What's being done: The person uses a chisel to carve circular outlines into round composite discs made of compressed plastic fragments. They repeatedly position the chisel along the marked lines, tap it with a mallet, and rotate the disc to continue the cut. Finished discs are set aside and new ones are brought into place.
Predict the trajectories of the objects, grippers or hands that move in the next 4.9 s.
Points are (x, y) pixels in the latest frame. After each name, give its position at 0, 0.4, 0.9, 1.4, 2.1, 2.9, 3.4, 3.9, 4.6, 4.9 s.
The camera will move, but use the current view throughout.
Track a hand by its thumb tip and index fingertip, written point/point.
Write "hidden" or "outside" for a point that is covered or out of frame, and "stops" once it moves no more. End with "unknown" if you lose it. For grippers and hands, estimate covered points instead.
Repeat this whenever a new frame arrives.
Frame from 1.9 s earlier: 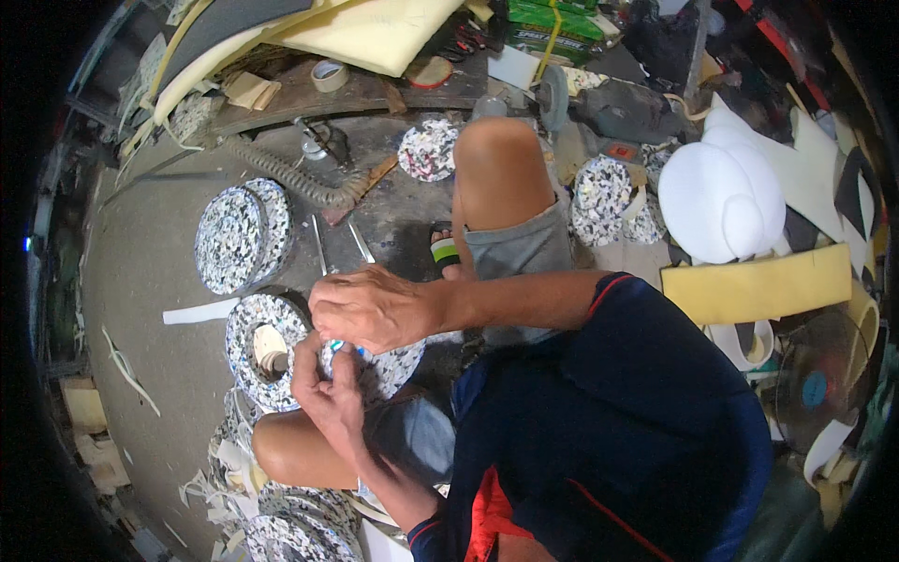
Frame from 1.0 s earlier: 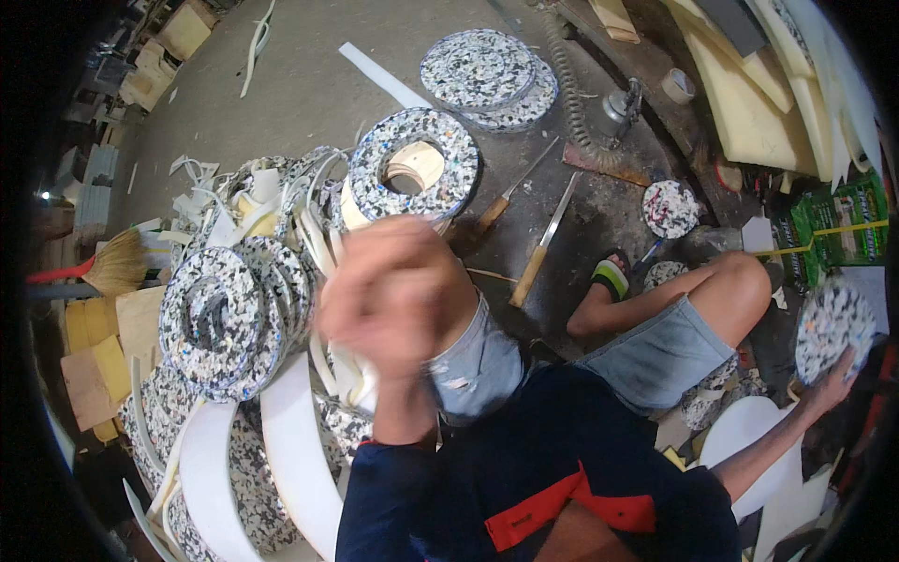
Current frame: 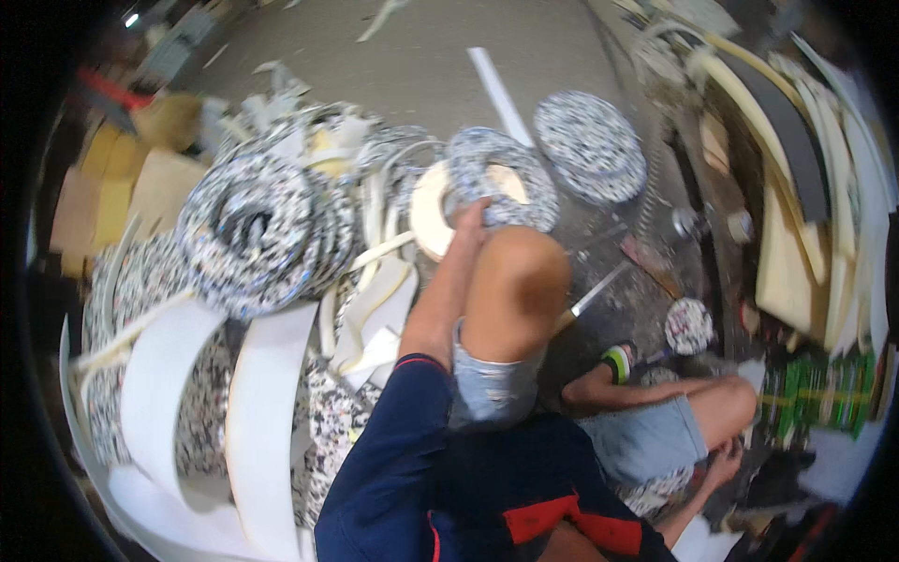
speckled foam ring: (501, 181) (347, 123) (202, 250) (206, 248) (218, 243) stops
large speckled foam disc with blue circles: (586, 135) (586, 135) (586, 135) (586, 135) (586, 135) (564, 138) (462, 213) (467, 210) (451, 220) (458, 225)
short narrow knife with dark wooden handle: (593, 240) (593, 240) (593, 240) (593, 240) (593, 240) (593, 240) (593, 240) (593, 240) (593, 240) (560, 249)
left hand: (491, 197)/(484, 193) (317, 197)/(312, 179) (197, 302)/(217, 303) (232, 306)/(249, 311) (463, 288)/(460, 289) (464, 232)/(456, 230) (424, 241)/(411, 236) (430, 238)/(411, 234) (408, 241)/(391, 234) (411, 246)/(396, 237)
right hand: (731, 441)/(738, 442) (789, 376)/(792, 371) (756, 346)/(762, 338) (751, 352)/(759, 345) (608, 216)/(618, 216) (591, 166)/(587, 167) (546, 304)/(553, 289) (570, 338)/(563, 325) (563, 281)/(555, 260) (565, 273)/(556, 257)

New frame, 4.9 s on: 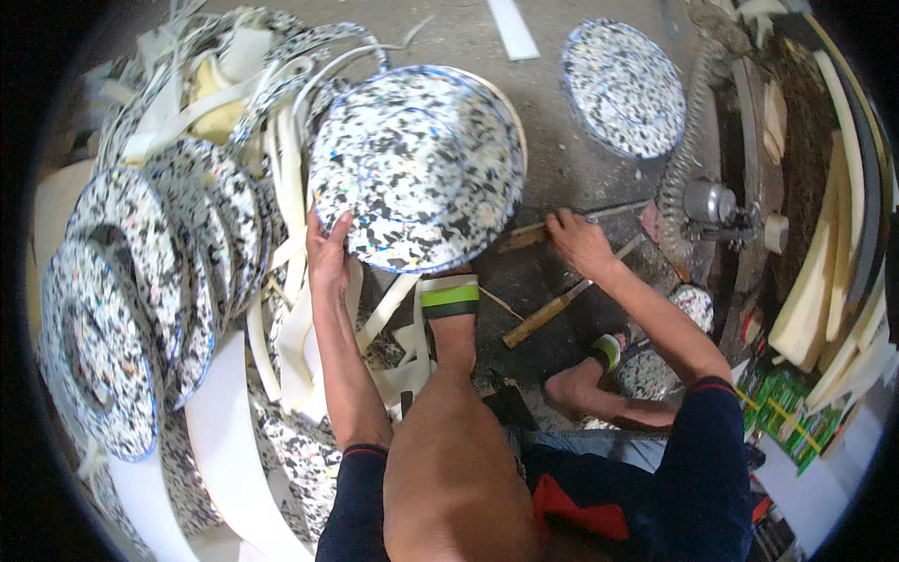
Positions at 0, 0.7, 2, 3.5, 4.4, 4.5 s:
short narrow knife with dark wooden handle: (565, 223) (608, 138) (481, 95) (447, 91) (467, 98) (474, 94)
left hand: (349, 216)/(327, 196) (396, 166)/(375, 141) (433, 149)/(416, 121) (431, 148)/(413, 120) unknown
right hand: (563, 241)/(554, 220) (599, 144)/(614, 113) (461, 112)/(446, 86) (432, 100)/(439, 93) (444, 103)/(443, 90) (449, 107)/(447, 94)

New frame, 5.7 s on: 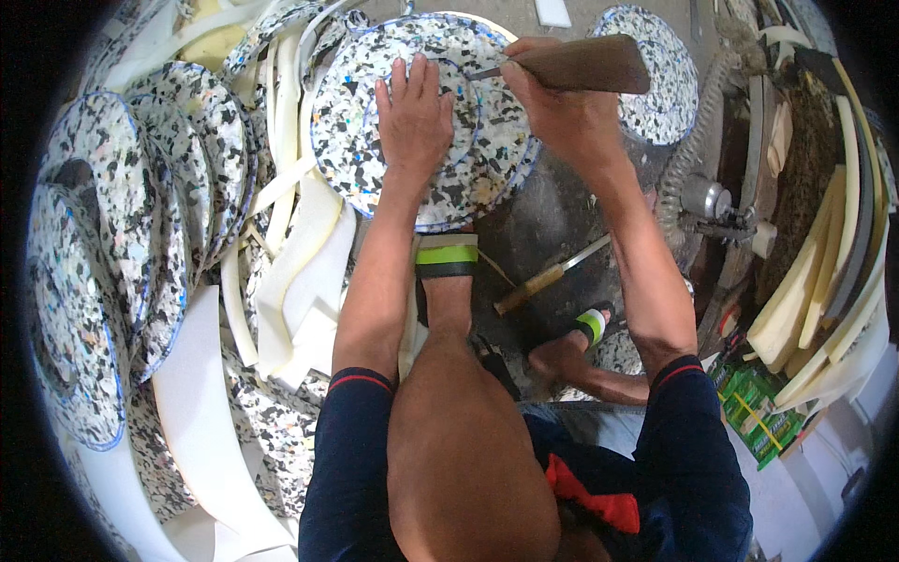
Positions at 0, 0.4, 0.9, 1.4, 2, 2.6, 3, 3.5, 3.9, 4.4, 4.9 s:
large speckled foam disc with blue circles: (424, 121) (424, 121) (421, 119) (415, 110) (412, 83) (412, 77) (450, 85) stops
short narrow knife with dark wooden handle: (548, 66) (552, 68) (561, 171) (563, 216) (570, 213) stops
long knife with light wooden handle: (559, 270) (559, 270) (559, 270) (559, 270) (560, 266) (741, 202) (689, 183) (679, 177) (687, 140) (670, 141) (656, 133)
left hand: (447, 97)/(432, 65) (447, 98)/(431, 64) (387, 217)/(376, 225) (385, 201)/(364, 181) (324, 130)/(296, 143) (357, 145)/(314, 145) (385, 125)/(330, 106) (449, 137)/(394, 94) (469, 141)/(476, 114) (476, 113)/(479, 94) (465, 109)/(480, 92)
right hand: (507, 66)/(510, 51) (505, 72)/(513, 56) (637, 212)/(650, 182) (540, 235)/(539, 215) (536, 291)/(533, 282) (767, 230)/(796, 196) (717, 208)/(750, 169) (670, 186)/(687, 145) (676, 160)/(688, 117) (655, 161)/(655, 117) (631, 149)/(615, 114)

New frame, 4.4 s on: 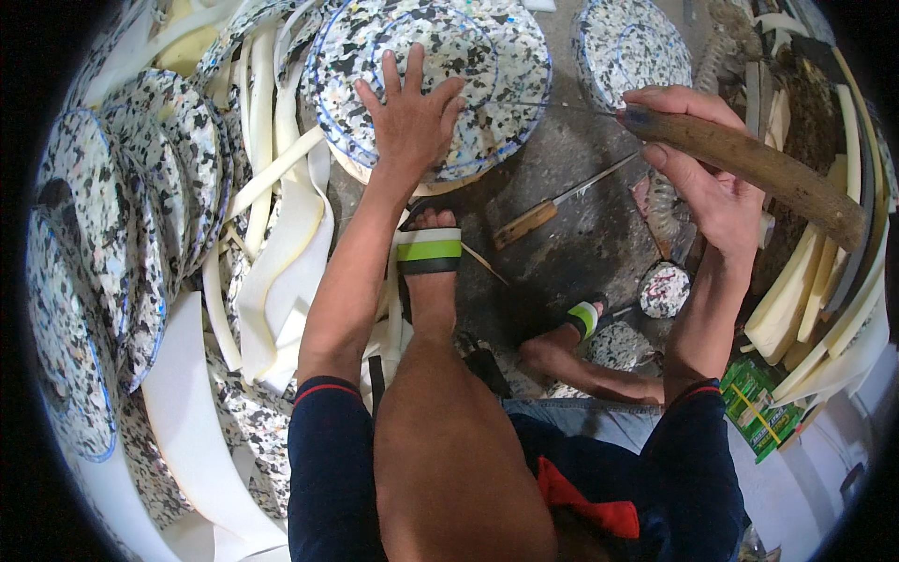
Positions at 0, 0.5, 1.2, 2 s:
large speckled foam disc with blue circles: (428, 73) (428, 75) (455, 61) (444, 63)
long knife with light wooden handle: (660, 125) (643, 116) (613, 109) (562, 95)
left hand: (455, 102)/(459, 82) (445, 98)/(460, 80) (405, 85)/(358, 58) (405, 83)/(374, 54)
right hand: (644, 147)/(644, 99) (616, 134)/(597, 95) (575, 122)/(568, 90) (521, 119)/(513, 87)

